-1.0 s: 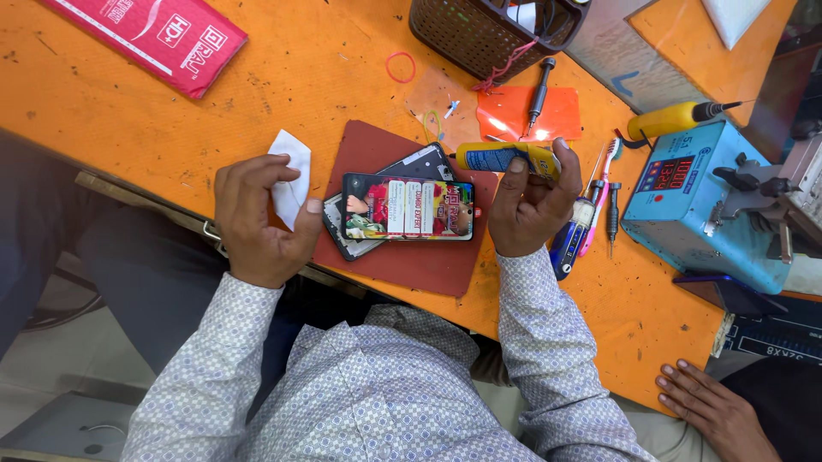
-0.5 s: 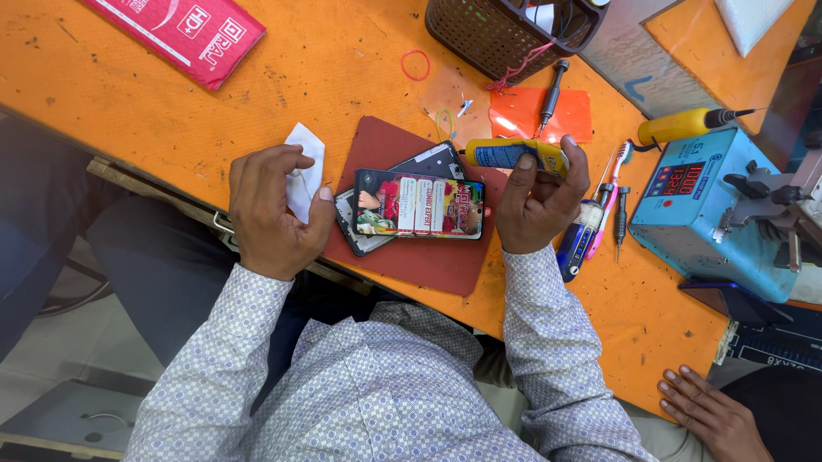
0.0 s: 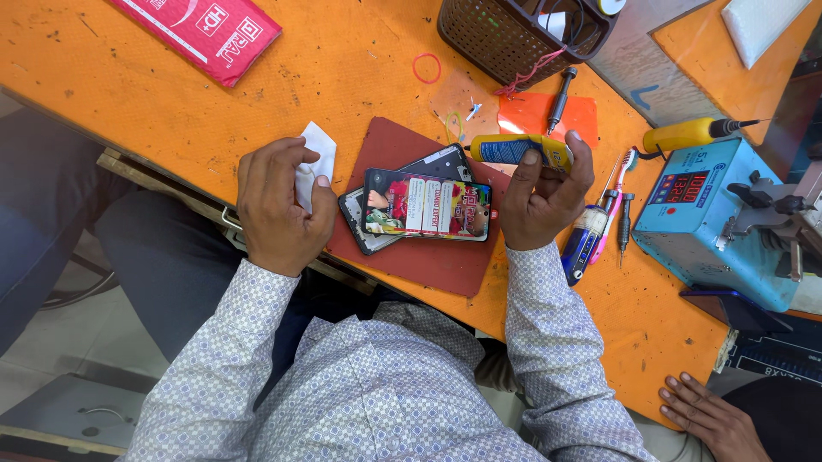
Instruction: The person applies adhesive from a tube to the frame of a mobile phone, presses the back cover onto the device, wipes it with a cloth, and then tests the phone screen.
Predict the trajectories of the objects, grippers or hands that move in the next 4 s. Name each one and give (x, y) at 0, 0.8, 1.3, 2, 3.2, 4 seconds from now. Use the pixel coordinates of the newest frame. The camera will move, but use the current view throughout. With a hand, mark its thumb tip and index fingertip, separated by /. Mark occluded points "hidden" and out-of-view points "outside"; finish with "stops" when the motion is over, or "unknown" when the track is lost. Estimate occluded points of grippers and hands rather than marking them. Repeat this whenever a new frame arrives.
yellow and blue adhesive tube: (520, 150) (508, 145) (505, 147) (485, 152) (462, 154) (367, 153)
right hand: (533, 155)/(573, 137) (521, 149)/(559, 128) (519, 150)/(556, 128) (498, 154)/(534, 129) (478, 153)/(511, 122) (382, 147)/(391, 100)

